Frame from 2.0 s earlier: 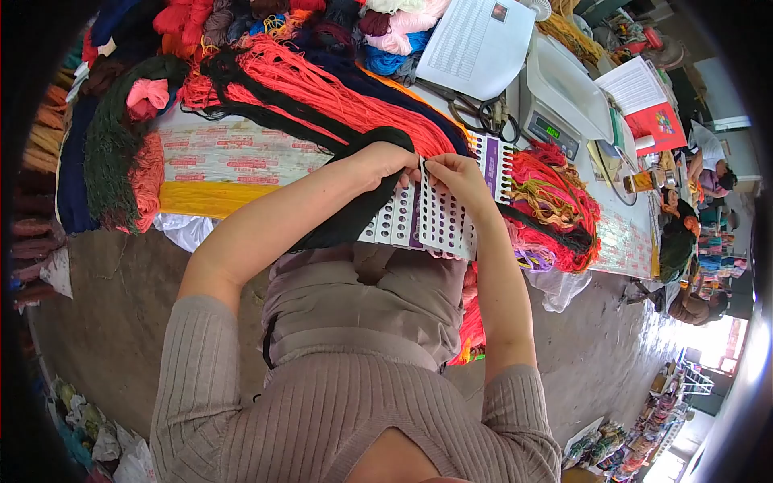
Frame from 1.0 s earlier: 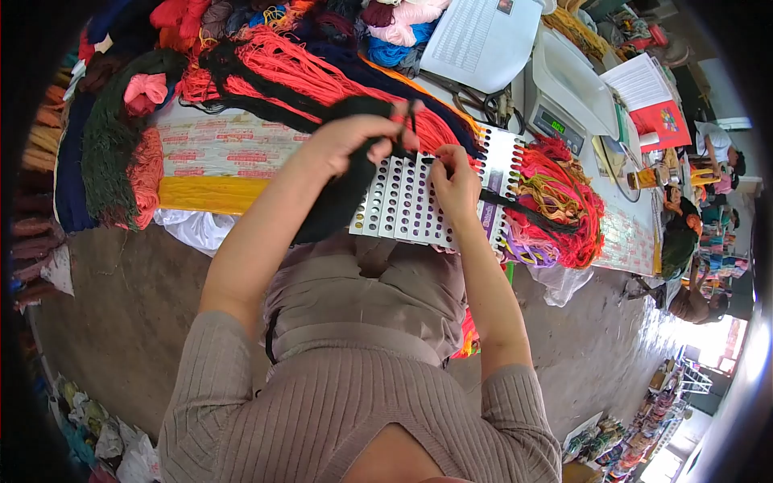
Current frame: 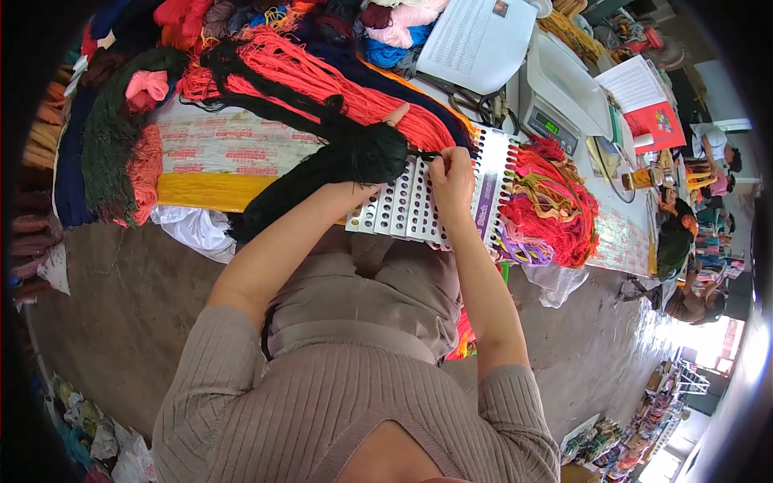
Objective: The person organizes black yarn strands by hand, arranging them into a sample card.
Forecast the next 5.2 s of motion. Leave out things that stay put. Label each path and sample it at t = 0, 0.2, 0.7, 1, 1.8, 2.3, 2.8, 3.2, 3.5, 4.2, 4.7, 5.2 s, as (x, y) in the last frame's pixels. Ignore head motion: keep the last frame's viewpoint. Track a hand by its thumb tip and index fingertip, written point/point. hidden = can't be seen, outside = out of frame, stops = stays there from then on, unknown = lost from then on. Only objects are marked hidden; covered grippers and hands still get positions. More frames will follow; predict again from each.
thick black yarn bundle: (344, 159) (324, 148) (354, 161) (288, 123) (184, 99) (335, 157) (328, 157) (325, 155) (324, 155) (327, 160) (332, 171) (318, 157)
small bunch of black yarn strands: (312, 106) (303, 99) (302, 105) (348, 122) (290, 98) (275, 99) stops
small bunch of black yarn strands: hidden hidden hidden hidden hidden (401, 178) (414, 192) (417, 199) (416, 197) (399, 214) (417, 182) (422, 175)
left hand: (403, 154)/(407, 110) (381, 138)/(386, 96) (402, 159)/(412, 134) (342, 103)/(349, 78) (194, 22)/(191, 12) (398, 136)/(428, 153) (383, 130)/(414, 149) (384, 132)/(412, 150) (384, 132)/(411, 152) (388, 137)/(408, 169) (401, 151)/(433, 172) (372, 133)/(409, 143)
right hand: (436, 159)/(443, 158) (413, 166)/(430, 156) (416, 166)/(432, 155) (412, 169)/(413, 161) (416, 165)/(414, 154) (415, 183)/(411, 185) (445, 192)/(431, 201) (448, 192)/(432, 200) (447, 193)/(431, 202) (407, 230)/(392, 243) (401, 185)/(397, 185) (433, 187)/(418, 191)

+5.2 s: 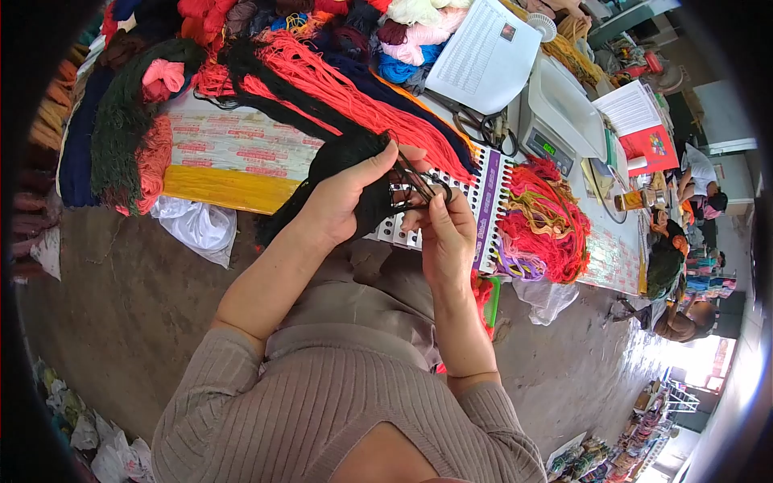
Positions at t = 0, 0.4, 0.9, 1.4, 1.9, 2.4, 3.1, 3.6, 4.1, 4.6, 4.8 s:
thick black yarn bundle: (338, 159) (334, 159) (337, 161) (342, 161) (340, 158) (350, 171) (335, 163) (280, 206) (180, 214) (371, 210) (378, 212)
small bunch of black yarn strands: (432, 184) (429, 191) (433, 192) (442, 192) (403, 220) (438, 191) (444, 190) (503, 226) (614, 258) (529, 230) (528, 226)
white and purple perforated sample card: (476, 206) (476, 206) (476, 206) (476, 206) (476, 206) (476, 206) (476, 206) (476, 206) (476, 206) (461, 216) (461, 215)
left hand: (390, 142)/(422, 154) (380, 135)/(413, 140) (388, 141)/(417, 140) (393, 143)/(421, 148) (398, 149)/(420, 164) (407, 159)/(433, 177) (388, 144)/(411, 154) (219, 135)/(214, 146) (116, 175)/(130, 153) (422, 161)/(430, 169) (438, 171)/(438, 182)
right hand: (441, 195)/(427, 199) (443, 199)/(431, 211) (445, 202)/(430, 212) (450, 201)/(438, 207) (422, 218)/(413, 229) (429, 197)/(422, 192) (439, 199)/(427, 202) (629, 238)/(617, 227) (707, 266)/(707, 259) (452, 180)/(450, 177) (450, 179)/(449, 179)

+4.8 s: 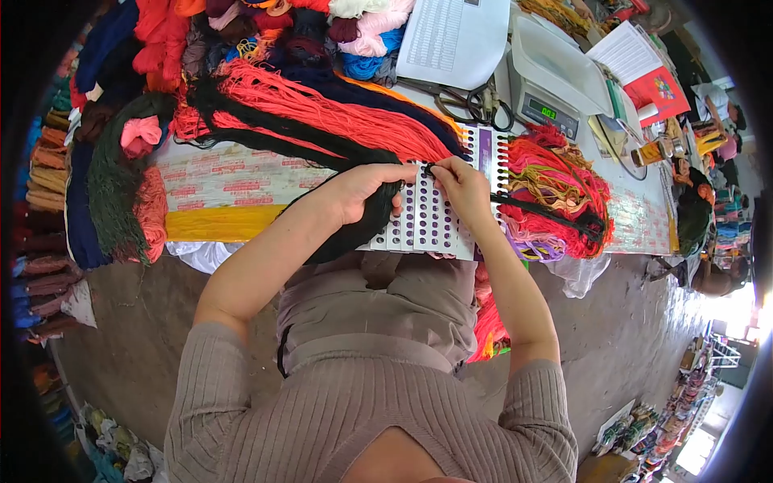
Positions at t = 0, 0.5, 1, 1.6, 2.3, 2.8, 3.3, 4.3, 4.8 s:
thick black yarn bundle: (360, 225) (356, 220) (344, 211) (360, 168) (330, 170) (336, 171) (359, 172) (329, 191) (303, 180)
small bunch of black yarn strands: (531, 209) (536, 211) (525, 205) (516, 203) (333, 122) (331, 118) (342, 122) (275, 120) hidden
white and purple perforated sample card: (457, 208) (461, 206) (465, 198) (478, 191) (475, 193) (472, 187) (475, 188) (464, 195) (464, 195)
left hand: (414, 168)/(419, 180) (424, 169)/(423, 180) (403, 155)/(399, 175) (430, 174)/(422, 179) (387, 146)/(378, 105) (391, 152)/(394, 132) (407, 172)/(406, 161) (378, 166)/(408, 169) (348, 152)/(382, 158)
right hand: (437, 171)/(438, 171) (432, 166)/(431, 169) (427, 170)/(435, 164) (437, 167)/(440, 158) (443, 173)/(449, 167) (420, 178)/(434, 160) (424, 177)/(438, 165) (380, 199)/(380, 194) (415, 195)/(404, 209)

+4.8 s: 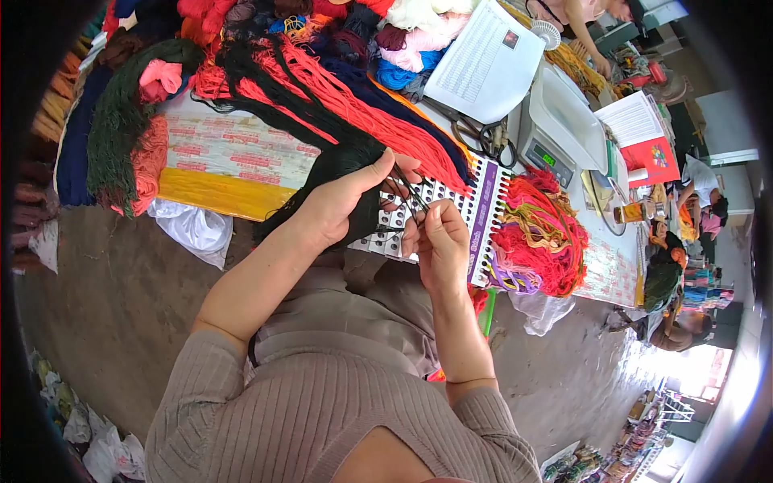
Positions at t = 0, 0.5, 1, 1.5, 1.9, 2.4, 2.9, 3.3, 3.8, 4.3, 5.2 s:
thick black yarn bundle: (338, 167) (341, 172) (342, 174) (340, 171) (345, 179) (328, 162) (326, 162) (333, 167) (339, 187) (308, 165) (221, 196)
small bunch of black yarn strands: (417, 203) (422, 202) (425, 210) (444, 204) (421, 198) (419, 198) (419, 199) (404, 224) (414, 202) (392, 226) (602, 275)
left hand: (391, 153)/(416, 166) (391, 159)/(418, 170) (401, 166)/(419, 179) (394, 160)/(413, 191) (407, 171)/(432, 187) (383, 149)/(409, 162) (380, 149)/(409, 161) (383, 153)/(407, 181) (399, 174)/(431, 190) (353, 140)/(379, 172) (194, 132)/(219, 113)
right hand: (435, 207)/(422, 217) (444, 206)/(429, 217) (452, 211)/(434, 223) (480, 206)/(463, 211) (409, 204)/(403, 204) (427, 210)/(409, 222) (429, 212)/(409, 224) (411, 235)/(395, 257) (400, 204)/(394, 202) (398, 229)/(394, 236) (650, 233)/(653, 225)

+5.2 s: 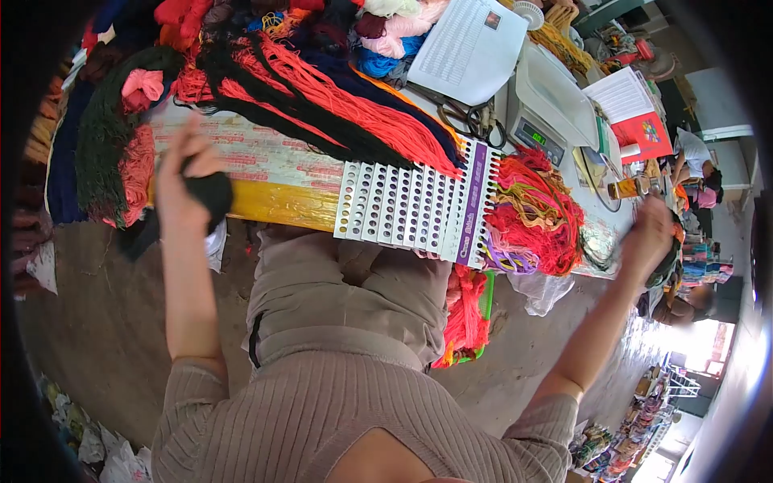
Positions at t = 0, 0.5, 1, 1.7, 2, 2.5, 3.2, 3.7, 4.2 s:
thick black yarn bundle: (208, 197) (370, 216) (361, 212) (354, 197) (359, 171) (364, 176) (347, 154) (360, 166) (242, 120)
small bunch of black yarn strands: (600, 251) (533, 221) (534, 222) (532, 217) (527, 207) (461, 159) (354, 105) (340, 105) (327, 95)
left hand: (177, 135)/(200, 114) (432, 163)/(433, 174) (431, 172)/(432, 181) (418, 146)/(414, 159) (410, 114)/(424, 112) (403, 115)/(408, 125) (401, 151)/(414, 124) (412, 170)/(420, 153) (265, 50)/(261, 48)
right hand: (647, 207)/(649, 198) (444, 176)/(443, 176) (440, 173)/(438, 174) (437, 175)/(444, 170) (443, 176)/(449, 170) (434, 179)/(440, 171) (438, 182)/(450, 171) (433, 181)/(445, 171) (428, 182)/(439, 172)

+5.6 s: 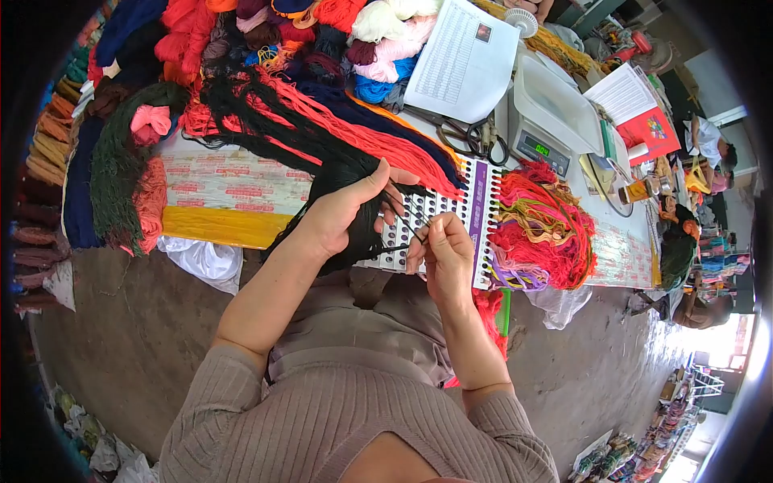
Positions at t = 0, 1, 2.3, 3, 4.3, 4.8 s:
thick black yarn bundle: (341, 181) (331, 180) (318, 189) (319, 187) (207, 250) (348, 240)
small bunch of black yarn strands: (412, 229) (394, 226) (417, 213) (420, 216) (576, 272) (544, 255)
left hand: (385, 162)/(415, 182) (376, 161)/(408, 189) (356, 162)/(398, 175) (355, 163)/(398, 177) (93, 204)/(100, 188) (395, 158)/(419, 163)
right hand: (439, 222)/(426, 232) (408, 245)/(397, 256) (443, 224)/(428, 233) (443, 227)/(431, 236) (707, 291)/(700, 289) (453, 213)/(454, 206)

